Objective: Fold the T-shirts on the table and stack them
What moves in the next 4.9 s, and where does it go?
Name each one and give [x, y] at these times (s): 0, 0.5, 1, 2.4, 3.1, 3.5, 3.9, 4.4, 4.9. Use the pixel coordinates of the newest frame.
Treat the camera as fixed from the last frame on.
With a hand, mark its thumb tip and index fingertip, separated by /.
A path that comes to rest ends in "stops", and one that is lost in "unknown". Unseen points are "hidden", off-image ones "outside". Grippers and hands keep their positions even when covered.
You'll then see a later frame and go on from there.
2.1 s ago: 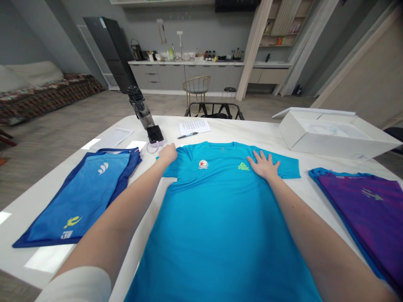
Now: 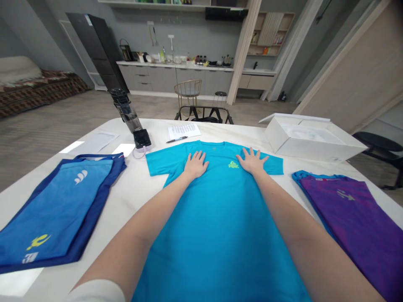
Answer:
turquoise T-shirt: [217, 211] [217, 211] [217, 211] [217, 211] [216, 222] stops
right hand: [237, 153]/[243, 148] [217, 154]/[220, 148] unknown

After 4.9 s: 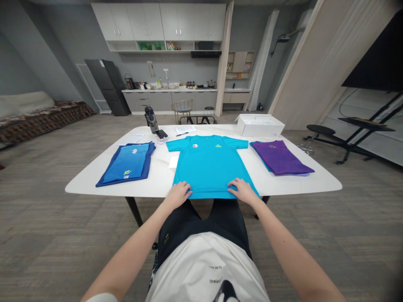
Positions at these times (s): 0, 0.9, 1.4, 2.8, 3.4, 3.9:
left hand: [191, 191]/[190, 190] [197, 162]/[198, 160] [192, 146]/[189, 143] [201, 137]/[197, 134] [209, 140]/[209, 137] [215, 141]/[214, 138]
right hand: [229, 188]/[229, 186] [220, 162]/[221, 161] [221, 146]/[223, 145] [217, 135]/[219, 134] [232, 142]/[233, 141] [229, 142]/[233, 138]

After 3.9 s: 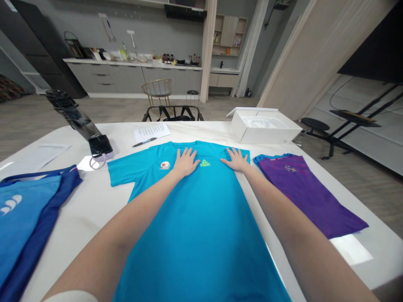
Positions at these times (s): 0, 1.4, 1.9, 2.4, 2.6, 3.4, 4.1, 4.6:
turquoise T-shirt: [192, 210] [194, 204] [197, 203] [189, 212] [186, 212] [183, 211] [182, 215] [178, 220]
left hand: [200, 160]/[198, 152] [207, 143]/[208, 142] [205, 139]/[207, 139] [185, 140]/[187, 146] [181, 148]/[181, 152] [168, 142]/[165, 140] [174, 155]/[174, 149] [192, 193]/[199, 188]
right hand: [222, 158]/[227, 150] [246, 149]/[244, 150] [237, 138]/[238, 139] [195, 135]/[191, 134] [204, 146]/[201, 140] [199, 138]/[198, 139] [189, 156]/[191, 156] [199, 188]/[199, 188]

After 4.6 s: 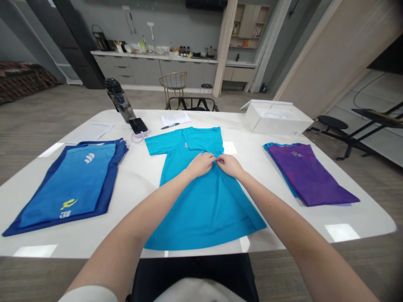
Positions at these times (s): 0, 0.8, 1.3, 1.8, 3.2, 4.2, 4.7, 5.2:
turquoise T-shirt: [200, 183] [198, 174] [197, 175] [197, 175] [200, 177] [200, 177] [197, 174] [196, 173]
left hand: [212, 163]/[218, 161] [226, 186]/[230, 185] [229, 182]/[229, 182] [213, 192]/[216, 188] [196, 180]/[199, 173] [188, 134]/[188, 132] [164, 133]/[167, 132] [157, 134]/[158, 135]
right hand: [217, 161]/[217, 162] [245, 218]/[252, 210] [253, 220]/[252, 216] [226, 228]/[229, 227] [210, 184]/[212, 182] [214, 130]/[215, 127] [194, 128]/[193, 126] [176, 130]/[175, 131]

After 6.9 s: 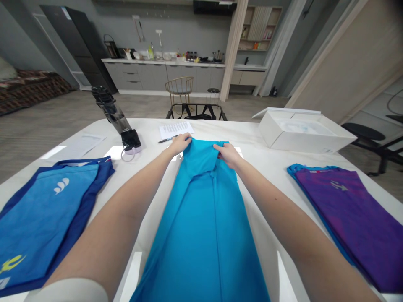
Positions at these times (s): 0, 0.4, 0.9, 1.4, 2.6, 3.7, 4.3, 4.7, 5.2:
turquoise T-shirt: [205, 208] [212, 209] [213, 210] [213, 210] [213, 218] [216, 234] [217, 226] [217, 235] [219, 241]
left hand: [191, 139]/[192, 140] [198, 144]/[197, 144] [196, 141]/[195, 141] [211, 159]/[209, 151] [196, 242]/[191, 232] outside/[202, 298] outside outside outside
right hand: [213, 145]/[215, 148] [225, 144]/[222, 147] [218, 157]/[222, 154] [219, 157]/[220, 150] [204, 220]/[198, 214] [204, 265]/[201, 254] [203, 291]/outside outside outside

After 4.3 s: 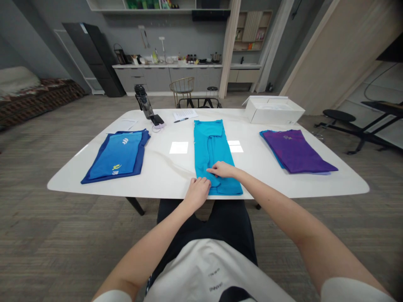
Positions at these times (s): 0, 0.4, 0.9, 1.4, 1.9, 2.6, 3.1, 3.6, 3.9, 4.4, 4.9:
turquoise T-shirt: [213, 155] [213, 155] [213, 155] [213, 155] [214, 155] [214, 143] [212, 142] [212, 132] [212, 136] [210, 134] [210, 133]
left hand: [210, 186]/[209, 187] [206, 185]/[208, 187] [203, 187]/[206, 187] [203, 194]/[205, 194] [197, 190]/[205, 193] [203, 159]/[205, 159] [205, 140]/[202, 141] [202, 113]/[202, 114] [201, 118]/[200, 117] [200, 135]/[197, 134] [197, 141]/[196, 138]
right hand: [207, 172]/[216, 177] [207, 177]/[216, 176] [210, 180]/[221, 174] [212, 192]/[218, 189] [243, 187]/[236, 190] [235, 160]/[234, 162] [223, 143]/[227, 145] [221, 114]/[222, 117] [218, 116]/[220, 118] [221, 128]/[223, 126] [222, 130]/[224, 128]

